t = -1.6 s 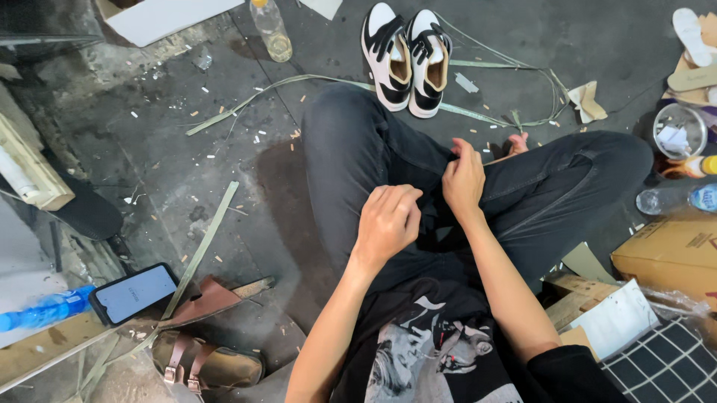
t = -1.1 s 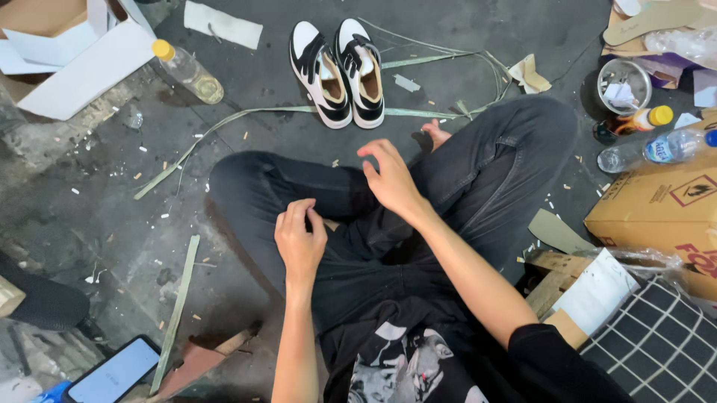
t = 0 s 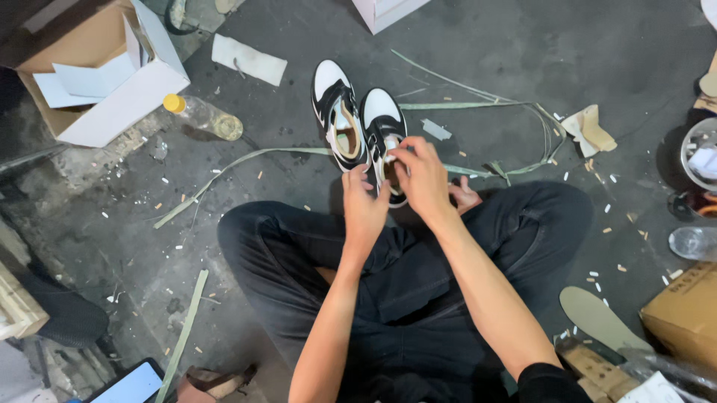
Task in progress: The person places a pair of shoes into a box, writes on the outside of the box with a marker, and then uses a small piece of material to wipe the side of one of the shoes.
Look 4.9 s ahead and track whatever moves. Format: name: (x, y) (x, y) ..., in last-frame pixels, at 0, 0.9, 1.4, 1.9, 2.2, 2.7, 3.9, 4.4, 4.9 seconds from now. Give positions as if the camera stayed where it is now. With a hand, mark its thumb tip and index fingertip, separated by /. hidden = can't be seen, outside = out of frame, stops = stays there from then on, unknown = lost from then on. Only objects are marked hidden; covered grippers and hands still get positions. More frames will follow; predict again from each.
black and white strap sneaker: (385, 140) (412, 152) (343, 233) (346, 312) (380, 290) (381, 268) (355, 271) (355, 276) (360, 288)
left hand: (385, 188)/(366, 171) (354, 182)/(386, 171) (279, 278)/(294, 290) (353, 343)/(350, 317) (374, 329)/(374, 306) (350, 296)/(358, 315) (322, 301)/(330, 278) (352, 310)/(342, 285) (365, 294)/(360, 289)
right hand: (397, 165)/(392, 157) (398, 199)/(396, 196) (442, 323)/(431, 326) (450, 363)/(430, 295) (423, 254)/(416, 233) (422, 233)/(418, 229) (404, 255)/(406, 247) stops

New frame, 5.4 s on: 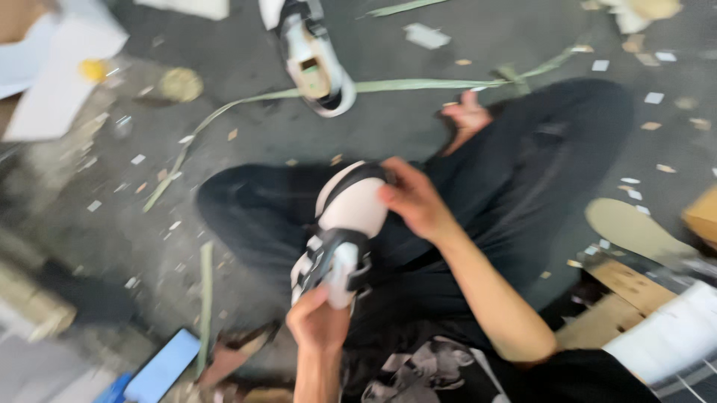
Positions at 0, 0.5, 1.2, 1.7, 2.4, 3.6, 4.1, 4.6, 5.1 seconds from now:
black and white strap sneaker: (342, 235) (335, 233) (343, 213) (343, 210) (364, 250) (401, 267) stops
beige wiping cloth: (641, 11) (641, 11) (597, 1) (578, 11) (502, 54) (370, 213) (359, 192) (358, 237) (388, 251)
left hand: (323, 289)/(317, 253) (293, 276)/(334, 243) (319, 221)/(333, 203) (323, 219)/(335, 203) (367, 269)/(356, 244) (361, 231)/(342, 191) (327, 225)/(322, 211) (342, 248)/(306, 221) (354, 256)/(342, 246)
right hand: (377, 190)/(371, 178) (376, 170)/(371, 171) (610, 1)/outside (582, 18)/(585, 4) (532, 35)/(534, 23) (375, 217)/(388, 182) (384, 174)/(409, 107) (361, 255)/(362, 239) (390, 256)/(381, 235)

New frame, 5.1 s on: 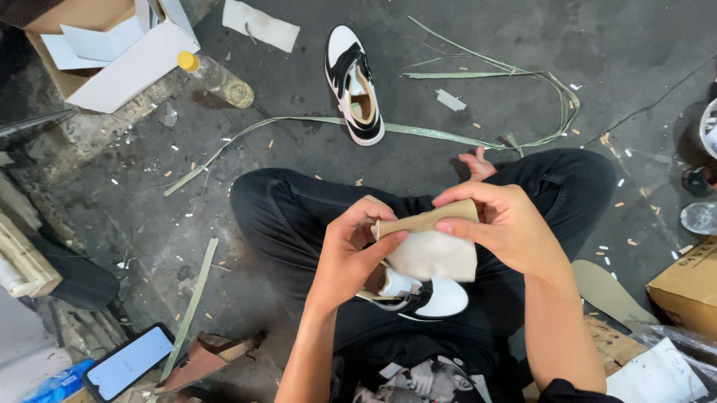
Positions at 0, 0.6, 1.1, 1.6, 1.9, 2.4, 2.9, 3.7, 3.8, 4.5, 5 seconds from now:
beige wiping cloth: (431, 238) (429, 242) (428, 234) (428, 237) (422, 246) (407, 219) (330, 181) (251, 79) (249, 78) (252, 104) (254, 107)
clear bottle with yellow cap: (216, 79) (216, 79) (216, 79) (216, 79) (216, 79) (216, 79) (216, 79) (193, 98) (177, 102) (157, 110) (169, 115)
left hand: (403, 236)/(396, 225) (394, 241)/(401, 229) (403, 238)/(396, 216) (410, 247)/(395, 228) (401, 235)/(403, 210) (385, 235)/(396, 210) (299, 181)/(306, 168) (211, 99)/(191, 68) (197, 100)/(185, 70) (189, 91)/(187, 84) (197, 100)/(196, 91)
right hand: (437, 239)/(432, 220) (455, 231)/(453, 238) (445, 237)/(448, 214) (443, 252)/(449, 243) (452, 237)/(440, 229) (416, 220)/(410, 193) (332, 181)/(337, 174) (248, 74)/(248, 70) (246, 75)/(247, 72) (243, 98)/(244, 91) (248, 103)/(245, 97)

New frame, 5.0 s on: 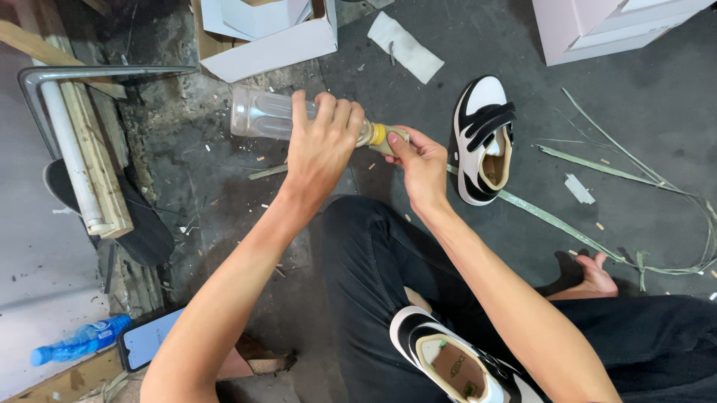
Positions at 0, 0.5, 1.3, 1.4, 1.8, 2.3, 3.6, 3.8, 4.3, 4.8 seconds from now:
black and white strap sneaker: (464, 364) (464, 364) (464, 364) (464, 364) (464, 364) (464, 364) (441, 367) (436, 363) (411, 362) (434, 353)
beige wiping cloth: (392, 140) (400, 137) (404, 139) (407, 134) (408, 149) (441, 182) (591, 227) (607, 232) (613, 239) (683, 373)
clear bottle with yellow cap: (307, 121) (312, 123) (312, 134) (317, 141) (321, 136) (358, 122) (414, 118) stops
left hand: (344, 117)/(348, 109) (350, 121)/(355, 112) (349, 130)/(355, 120) (352, 134)/(358, 126) (353, 129)/(362, 117) (374, 138)/(361, 103) (519, 392)/outside (528, 370)/(484, 380) (475, 329)/(490, 381) (441, 395)/(470, 358)
right hand: (389, 135)/(387, 127) (400, 133)/(400, 123) (405, 137)/(406, 126) (411, 134)/(411, 123) (408, 147)/(408, 136) (444, 181)/(446, 168) (605, 227)/(596, 226) (620, 230)/(605, 222) (626, 238)/(608, 225) (679, 372)/(684, 343)

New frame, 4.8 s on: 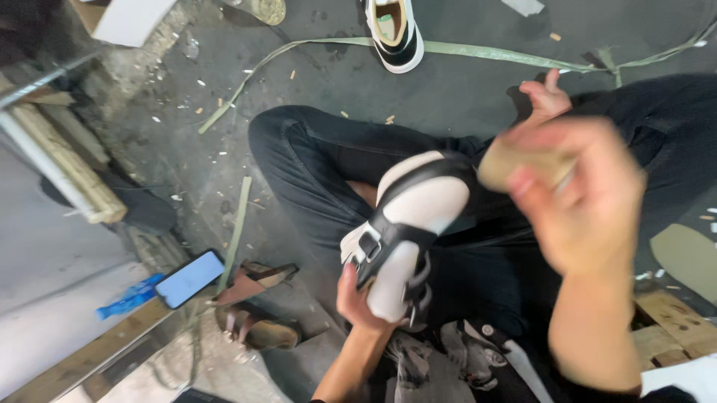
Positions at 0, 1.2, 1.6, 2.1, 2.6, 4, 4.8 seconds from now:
black and white strap sneaker: (403, 233) (397, 209) (393, 204) (397, 210) (398, 209) (347, 223) (344, 221)
beige wiping cloth: (524, 168) (419, 184) (414, 187) (406, 194) (410, 143) (379, 170) (382, 199)
left hand: (348, 261)/(384, 224) (347, 223)/(390, 203) (336, 221)/(370, 198) (338, 226)/(371, 204) (347, 232)/(388, 210) (305, 226)/(339, 213) (301, 219)/(338, 206)
right hand: (513, 168)/(530, 135) (409, 183)/(414, 184) (398, 180)/(405, 180) (392, 182)/(406, 177) (401, 141)/(408, 140) (373, 167)/(381, 167) (373, 189)/(383, 189)

